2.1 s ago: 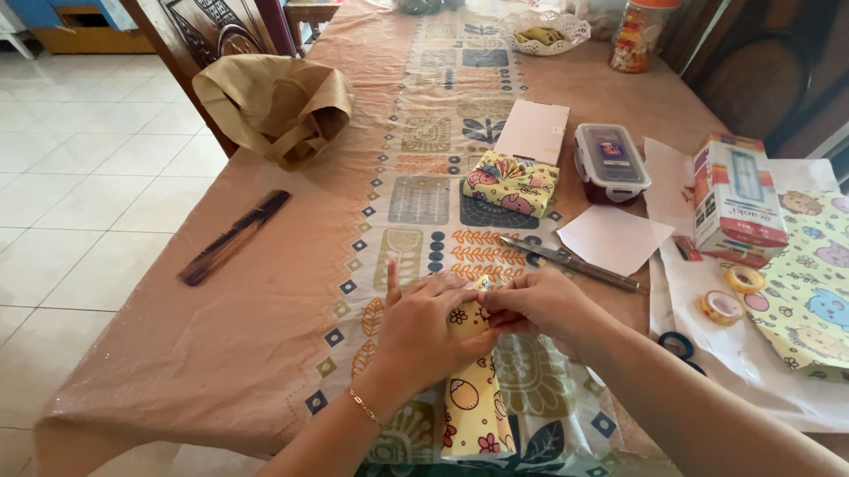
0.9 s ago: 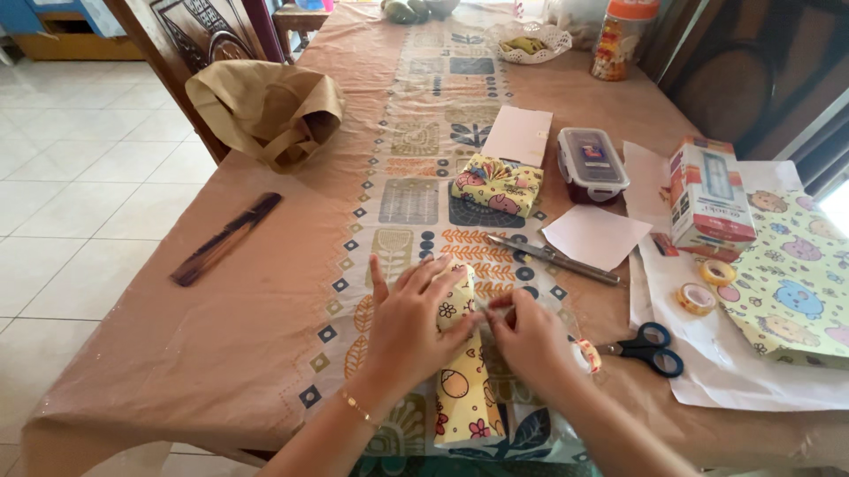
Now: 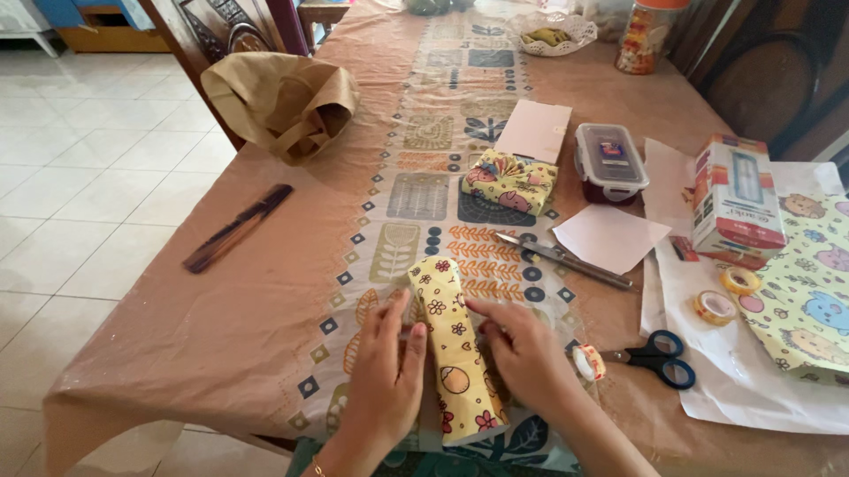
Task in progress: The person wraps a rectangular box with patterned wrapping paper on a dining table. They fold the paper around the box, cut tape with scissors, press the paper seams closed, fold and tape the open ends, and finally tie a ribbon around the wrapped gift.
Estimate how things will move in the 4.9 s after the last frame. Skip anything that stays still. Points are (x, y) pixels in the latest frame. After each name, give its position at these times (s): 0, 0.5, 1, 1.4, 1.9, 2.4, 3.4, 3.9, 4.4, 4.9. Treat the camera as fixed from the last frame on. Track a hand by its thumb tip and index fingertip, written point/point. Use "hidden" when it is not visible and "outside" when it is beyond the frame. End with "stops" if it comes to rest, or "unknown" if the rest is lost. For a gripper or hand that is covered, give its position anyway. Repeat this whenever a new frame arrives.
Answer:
long box in yellow patterned wrapping paper: (455, 350) (449, 342) (435, 334) (442, 334) (447, 333) (463, 344) (497, 353) (468, 347) (469, 350) (468, 360)
left hand: (417, 328)/(404, 297) (424, 332)/(405, 295) (422, 333)/(423, 282) (434, 345)/(392, 269) (442, 357)/(432, 288) (458, 378)/(392, 276) (480, 402)/(440, 320) (462, 393)/(448, 323) (462, 391)/(449, 308) (433, 368)/(454, 329)
right hand: (489, 326)/(473, 293) (454, 341)/(470, 297) (458, 340)/(476, 268) (458, 346)/(494, 278) (462, 355)/(476, 300) (475, 349)/(488, 286) (493, 382)/(555, 309) (456, 366)/(476, 324) (504, 321)/(484, 293) (486, 284)/(495, 270)

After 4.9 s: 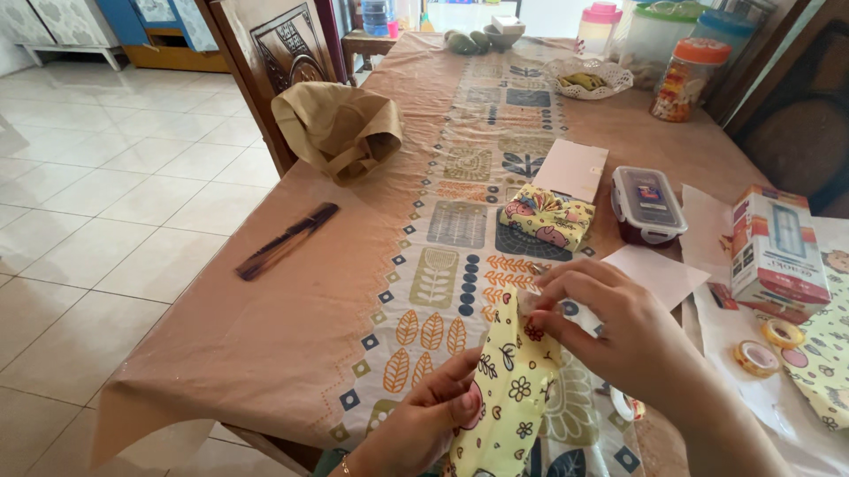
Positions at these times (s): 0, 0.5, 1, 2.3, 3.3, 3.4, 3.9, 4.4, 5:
long box in yellow patterned wrapping paper: (511, 391) (505, 390) (485, 346) (519, 373) (517, 360) (520, 360) (487, 376) (525, 372) (522, 343)
left hand: (473, 396)/(492, 359) (466, 396)/(492, 357) (457, 331)/(455, 315) (505, 398)/(485, 316) (522, 418)/(491, 321) (519, 431)/(479, 321) (467, 358)/(500, 350) (516, 387)/(507, 344) (504, 388)/(496, 298)
right hand: (537, 318)/(545, 305) (566, 308)/(564, 322) (539, 341)/(524, 317) (530, 382)/(567, 321) (513, 360)/(574, 308) (507, 352)/(574, 305) (505, 361)/(537, 300) (520, 334)/(530, 305) (528, 356)/(575, 290)

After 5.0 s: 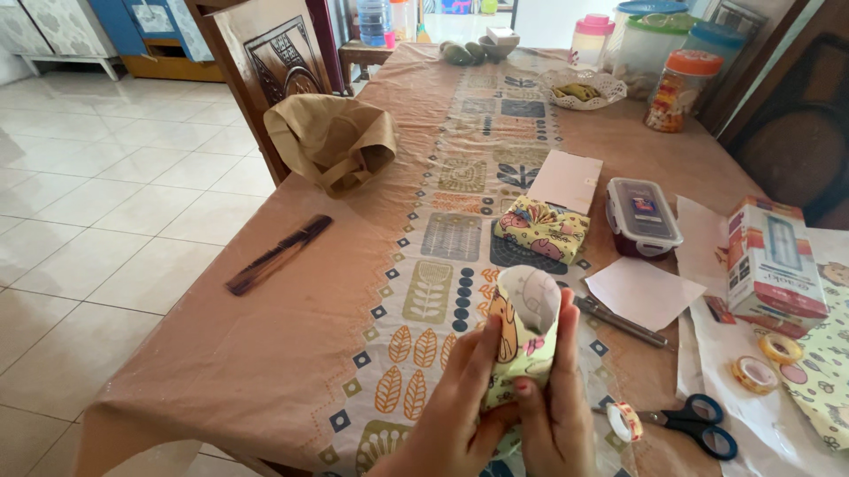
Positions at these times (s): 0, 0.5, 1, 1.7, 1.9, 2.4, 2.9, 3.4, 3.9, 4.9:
long box in yellow patterned wrapping paper: (520, 360) (520, 363) (510, 379) (533, 378) (531, 388) (518, 382) (509, 388) (502, 395) (507, 326) (501, 368)
left hand: (501, 406)/(493, 315) (514, 423)/(524, 348) (511, 416)/(503, 354) (515, 425)/(524, 381) (501, 406)/(525, 393) (491, 405)/(526, 391) (494, 416)/(515, 399) (485, 418)/(514, 405) (506, 365)/(464, 311) (536, 429)/(526, 362)
right hand: (525, 373)/(574, 306) (520, 392)/(576, 326) (509, 398)/(566, 315) (594, 419)/(555, 316) (621, 346)/(574, 325) (589, 359)/(581, 324) (561, 380)/(529, 328) (532, 403)/(523, 372) (514, 374)/(549, 297) (497, 389)/(529, 342)

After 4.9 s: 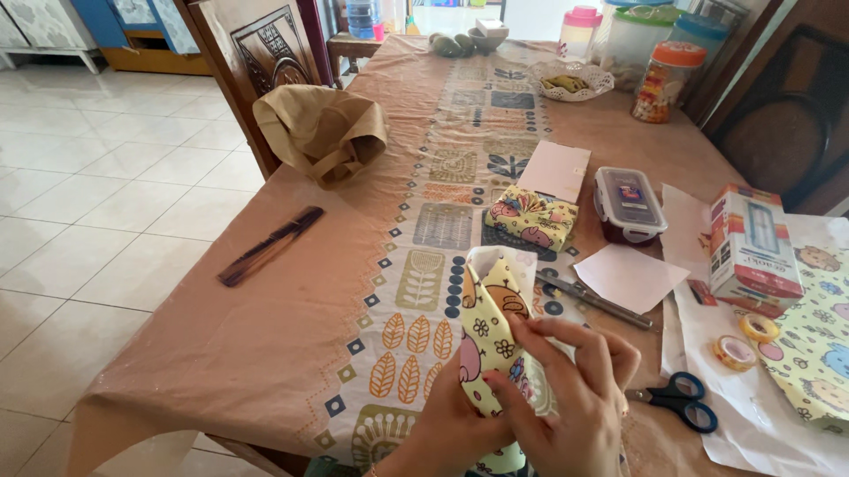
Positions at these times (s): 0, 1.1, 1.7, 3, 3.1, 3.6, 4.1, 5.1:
long box in yellow patterned wrapping paper: (495, 351) (500, 380) (481, 352) (500, 378) (501, 378) (510, 371) (477, 355) (489, 366)
left hand: (529, 410)/(519, 347) (508, 463)/(527, 397) (514, 404)/(495, 359) (503, 451)/(514, 413) (503, 451)/(515, 411) (512, 436)/(510, 381) (506, 413)/(502, 367) (514, 431)/(504, 359)
right hand: (491, 371)/(521, 324) (550, 330)/(551, 320) (514, 347)/(546, 294) (529, 303)/(526, 307) (523, 302)/(527, 310) (512, 293)/(520, 302) (519, 382)/(594, 296) (488, 397)/(522, 321)

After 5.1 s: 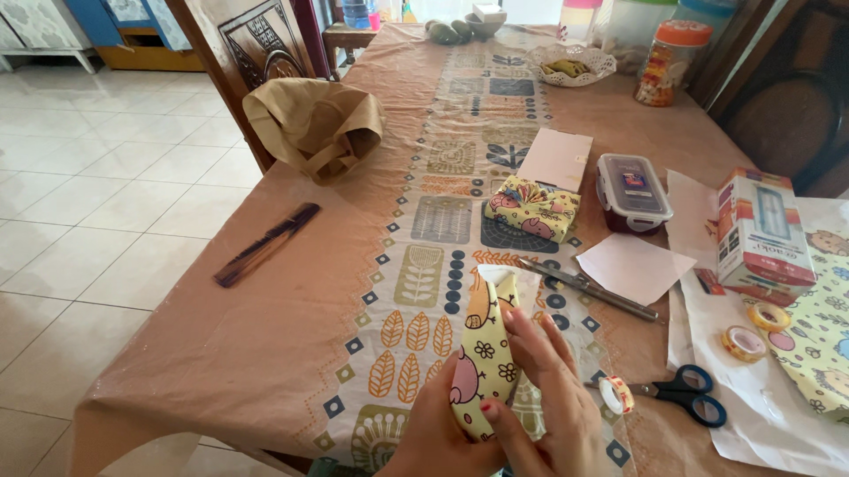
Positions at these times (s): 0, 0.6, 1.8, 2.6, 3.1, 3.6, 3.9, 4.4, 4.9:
long box in yellow patterned wrapping paper: (490, 364) (496, 366) (499, 383) (493, 383) (500, 403) (492, 398) (485, 397) (472, 390) (466, 395)
left hand: (516, 431)/(506, 356) (523, 428)/(509, 359) (520, 434)/(502, 365) (522, 460)/(517, 390) (519, 476)/(522, 408) outside/(510, 414) (482, 473)/(503, 413) (449, 454)/(472, 413) (443, 453)/(477, 408)
right hand: (489, 397)/(522, 318) (488, 385)/(500, 350) (502, 368)/(494, 347) (533, 333)/(534, 334) (510, 361)/(480, 360) (491, 352)/(475, 356) (525, 325)/(524, 304) (538, 346)/(541, 319) (543, 354)/(544, 327)

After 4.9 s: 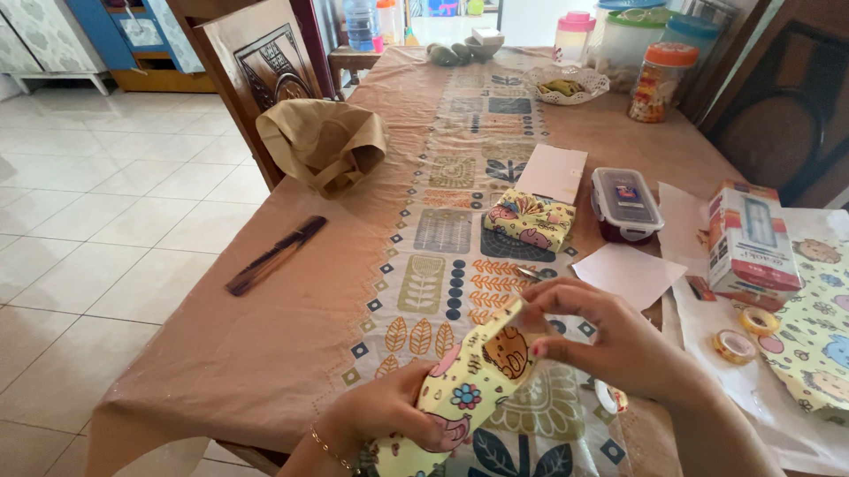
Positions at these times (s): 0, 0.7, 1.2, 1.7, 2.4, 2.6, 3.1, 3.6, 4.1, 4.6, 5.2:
long box in yellow patterned wrapping paper: (464, 391) (482, 347) (497, 295) (502, 323) (494, 334) (500, 337) (499, 327) (491, 324) (488, 316) (495, 320) (493, 312)
blue-handled scissors: (668, 399) (668, 399) (668, 399) (668, 399) (668, 399) (668, 399) (668, 399) (668, 399) (668, 399) (672, 403) (686, 319)
white and orange tape roll: (612, 397) (612, 397) (612, 397) (612, 397) (612, 397) (612, 397) (612, 397) (612, 397) (612, 397) (612, 397) (612, 262)
left hand: (443, 445)/(475, 405) (479, 393)/(502, 357) (493, 335)/(486, 302) (495, 357)/(469, 278) (520, 342)/(514, 305) (516, 330)/(516, 298) (498, 289)/(504, 286) (470, 249)/(486, 279) (493, 277)/(496, 273) (504, 276)/(508, 270) (499, 272)/(505, 263)
right hand: (536, 350)/(537, 326) (538, 300)/(544, 303) (495, 342)/(491, 292) (486, 351)/(487, 307) (538, 291)/(555, 274) (544, 285)/(545, 274) (537, 276)/(531, 237) (520, 275)/(517, 277) (639, 323)/(639, 318) (704, 413)/(696, 392) (694, 345)/(705, 354)

